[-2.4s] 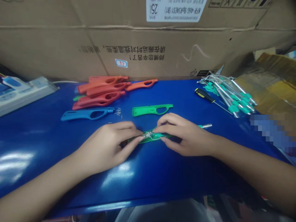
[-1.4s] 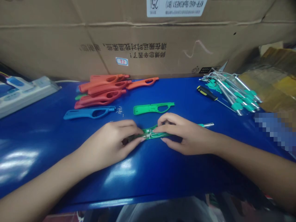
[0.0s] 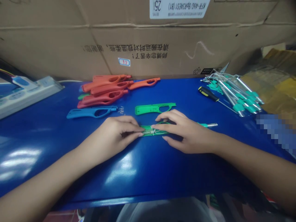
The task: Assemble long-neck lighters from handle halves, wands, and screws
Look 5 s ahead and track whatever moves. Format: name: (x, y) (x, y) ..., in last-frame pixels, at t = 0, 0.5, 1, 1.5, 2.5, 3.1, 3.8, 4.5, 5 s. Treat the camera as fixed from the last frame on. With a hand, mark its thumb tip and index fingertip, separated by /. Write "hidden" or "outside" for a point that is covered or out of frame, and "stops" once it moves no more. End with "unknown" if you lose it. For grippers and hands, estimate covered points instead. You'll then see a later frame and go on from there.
green handle cover half: (154, 109) (154, 109) (154, 109) (154, 109) (154, 109) (155, 111) (161, 121) (157, 125) (153, 116)
left hand: (142, 134)/(148, 134) (145, 138)/(152, 130) (145, 137)/(152, 135) (145, 137)/(153, 135) (142, 138)/(160, 132) (142, 139)/(162, 131) (145, 135)/(153, 121) (144, 133)/(149, 122) (142, 124)/(145, 115)
right hand: (165, 137)/(152, 129) (168, 131)/(166, 129) (169, 135)/(169, 135) (170, 129)/(169, 131) (175, 125)/(175, 129) (175, 115)/(168, 114) (171, 112)/(174, 112) (170, 127)/(164, 117) (171, 122)/(168, 107)

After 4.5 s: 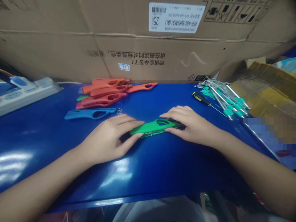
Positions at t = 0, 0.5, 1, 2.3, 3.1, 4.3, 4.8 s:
green handle cover half: (154, 126) (150, 118) (148, 115) (145, 115) (145, 115) (144, 117) (142, 114)
left hand: (141, 134)/(147, 124) (140, 125)/(143, 117) (145, 135)/(153, 126) (142, 140)/(157, 134) (142, 139)/(158, 135) (133, 124)/(137, 116) (134, 120)/(135, 115)
right hand: (166, 129)/(161, 120) (167, 124)/(164, 110) (168, 131)/(168, 134) (168, 135)/(163, 136) (166, 137)/(162, 139) (175, 120)/(168, 119) (170, 122)/(163, 107)

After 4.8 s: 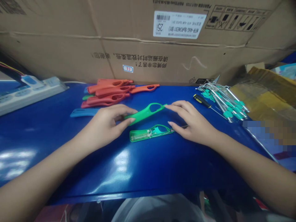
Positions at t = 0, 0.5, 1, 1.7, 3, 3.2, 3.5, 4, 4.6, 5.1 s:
green lighter handle half with metal wand: (155, 132) (155, 135) (153, 135) (153, 135) (158, 126) (158, 130) (156, 139) (159, 139) (159, 129) (159, 135)
green handle cover half: (145, 113) (153, 130) (151, 130) (151, 132) (156, 124) (155, 127) (154, 137) (158, 137) (157, 127) (158, 133)
left hand: (137, 119)/(138, 114) (144, 129)/(152, 125) (144, 139)/(148, 128) (142, 140)/(146, 131) (147, 128)/(148, 124) (149, 121)/(154, 126) (155, 144)/(159, 137) (151, 143)/(153, 136) (144, 135)/(149, 127) (151, 140)/(156, 131)
right hand: (171, 122)/(164, 108) (162, 136)/(159, 119) (159, 135)/(156, 124) (160, 136)/(155, 125) (172, 124)/(173, 124) (166, 139)/(159, 122) (165, 136)/(157, 134) (163, 142)/(166, 137) (173, 127)/(174, 129) (166, 136)/(167, 133)

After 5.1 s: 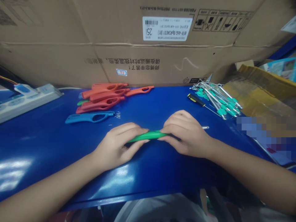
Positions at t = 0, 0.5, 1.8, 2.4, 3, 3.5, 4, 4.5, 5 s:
green lighter handle half with metal wand: (154, 136) (153, 137) (153, 140) (155, 136) (155, 134) (145, 119) (146, 130) (147, 134) (146, 133)
green handle cover half: (152, 134) (151, 135) (151, 138) (152, 134) (152, 134) (139, 120) (141, 130) (142, 134) (141, 132)
left hand: (146, 142)/(150, 133) (145, 142)/(149, 133) (149, 144)/(153, 137) (148, 141)/(152, 133) (146, 141)/(150, 132) (137, 127)/(137, 121) (145, 137)/(144, 133) (144, 141)/(147, 136) (147, 139)/(144, 137)
right hand: (160, 138)/(161, 134) (157, 140)/(158, 134) (157, 140)/(160, 141) (161, 137)/(158, 130) (166, 131)/(164, 132) (178, 116)/(176, 110) (165, 129)/(163, 127) (165, 131)/(163, 131) (167, 133)/(162, 132)

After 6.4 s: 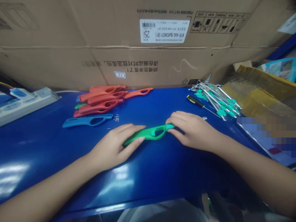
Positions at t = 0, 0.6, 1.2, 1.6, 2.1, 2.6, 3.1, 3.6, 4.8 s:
green lighter handle half with metal wand: (151, 133) (147, 142) (147, 143) (147, 146) (152, 140) (152, 142) (149, 129) (153, 134) (161, 140)
green handle cover half: (148, 133) (144, 142) (144, 143) (144, 147) (150, 140) (150, 143) (148, 129) (151, 134) (160, 140)
black and yellow screwdriver: (200, 104) (200, 104) (200, 104) (200, 104) (200, 104) (200, 104) (195, 102) (182, 87) (171, 114)
left hand: (142, 140)/(147, 128) (146, 136)/(137, 150) (147, 137)/(136, 152) (149, 141)/(149, 152) (143, 150)/(152, 141) (142, 150)/(152, 139) (141, 141)/(144, 129) (140, 139)/(148, 132) (150, 153)/(156, 140)
right hand: (168, 129)/(168, 129) (160, 143)/(157, 140) (156, 145)/(155, 140) (155, 145)/(154, 143) (161, 140)/(159, 132) (161, 141)/(158, 139) (188, 103)/(191, 94) (176, 91)/(184, 83) (186, 93)/(180, 97)

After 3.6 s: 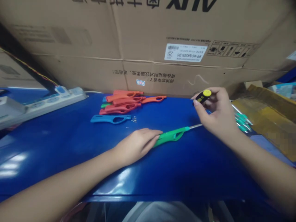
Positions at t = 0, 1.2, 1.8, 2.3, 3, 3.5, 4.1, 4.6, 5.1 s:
green lighter handle half with metal wand: (170, 136) (178, 142) (179, 140) (179, 141) (179, 141) (179, 141) (179, 141) (179, 141) (176, 141)
green handle cover half: (169, 136) (176, 141) (177, 140) (178, 140) (178, 140) (178, 140) (178, 140) (178, 140) (175, 141)
black and yellow screwdriver: (201, 99) (190, 120) (186, 122) (186, 122) (209, 126) (207, 128) (211, 125) (211, 117) (195, 124)
left hand: (158, 139)/(163, 134) (166, 152)/(171, 141) (165, 148)/(167, 146) (164, 146)/(167, 147) (167, 152)/(168, 155) (167, 155)/(170, 157) (177, 155)/(178, 155) (172, 158)/(173, 135) (166, 152)/(172, 139)
right hand: (194, 101)/(201, 95) (205, 104)/(198, 107) (195, 107)/(191, 110) (192, 107)/(189, 111) (206, 124)/(189, 113) (183, 142)/(196, 118) (194, 132)/(204, 104) (202, 120)/(220, 97) (186, 131)/(199, 108)

